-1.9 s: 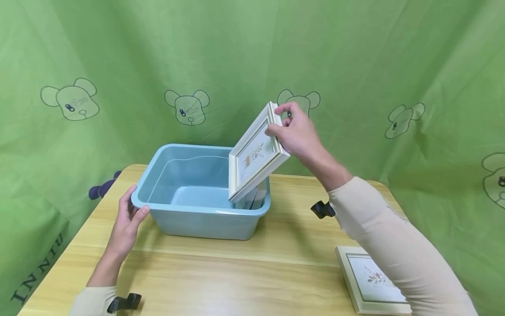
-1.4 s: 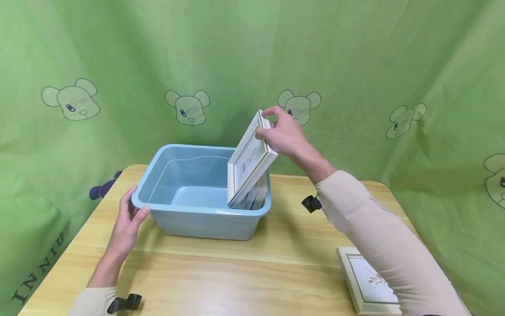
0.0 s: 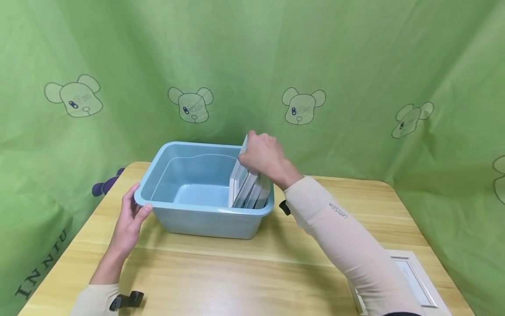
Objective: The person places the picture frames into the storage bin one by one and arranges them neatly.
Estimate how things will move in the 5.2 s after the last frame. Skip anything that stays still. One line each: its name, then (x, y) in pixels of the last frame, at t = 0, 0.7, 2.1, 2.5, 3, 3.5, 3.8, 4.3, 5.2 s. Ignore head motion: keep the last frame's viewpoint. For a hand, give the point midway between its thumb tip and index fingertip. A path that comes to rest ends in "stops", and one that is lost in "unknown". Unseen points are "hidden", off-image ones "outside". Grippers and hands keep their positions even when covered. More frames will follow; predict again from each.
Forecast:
right hand: (262, 148) (261, 165) (261, 156) (281, 162) (299, 173) (314, 189) (324, 205) (346, 226) unknown

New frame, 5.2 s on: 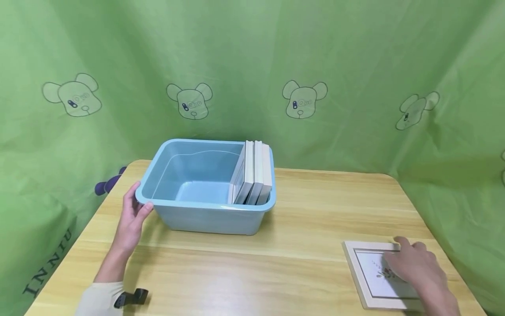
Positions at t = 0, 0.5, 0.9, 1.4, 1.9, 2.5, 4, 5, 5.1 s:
cream picture frame: (397, 275) (397, 275) (394, 274) (394, 273) (390, 267) (387, 265) (366, 265) (333, 219) (332, 214)

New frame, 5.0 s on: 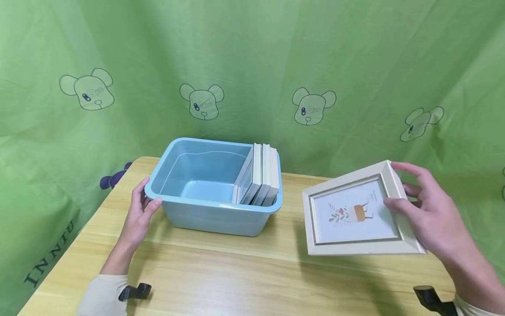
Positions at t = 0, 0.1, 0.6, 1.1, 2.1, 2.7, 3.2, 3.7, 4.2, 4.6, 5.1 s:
cream picture frame: (357, 212) (356, 207) (346, 186) (324, 168) (271, 154) (261, 157) (251, 161) (246, 167) (243, 171) (243, 173) (241, 176)
right hand: (401, 179) (402, 176) (398, 157) (372, 135) (305, 117) (287, 121) (272, 128) (264, 137) (260, 144) (259, 146) (257, 153)

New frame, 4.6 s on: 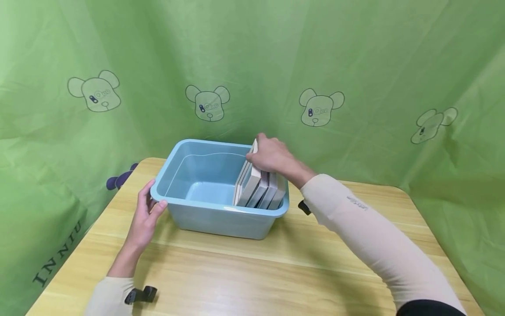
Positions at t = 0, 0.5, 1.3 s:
right hand: (266, 147) (263, 155) (264, 168)

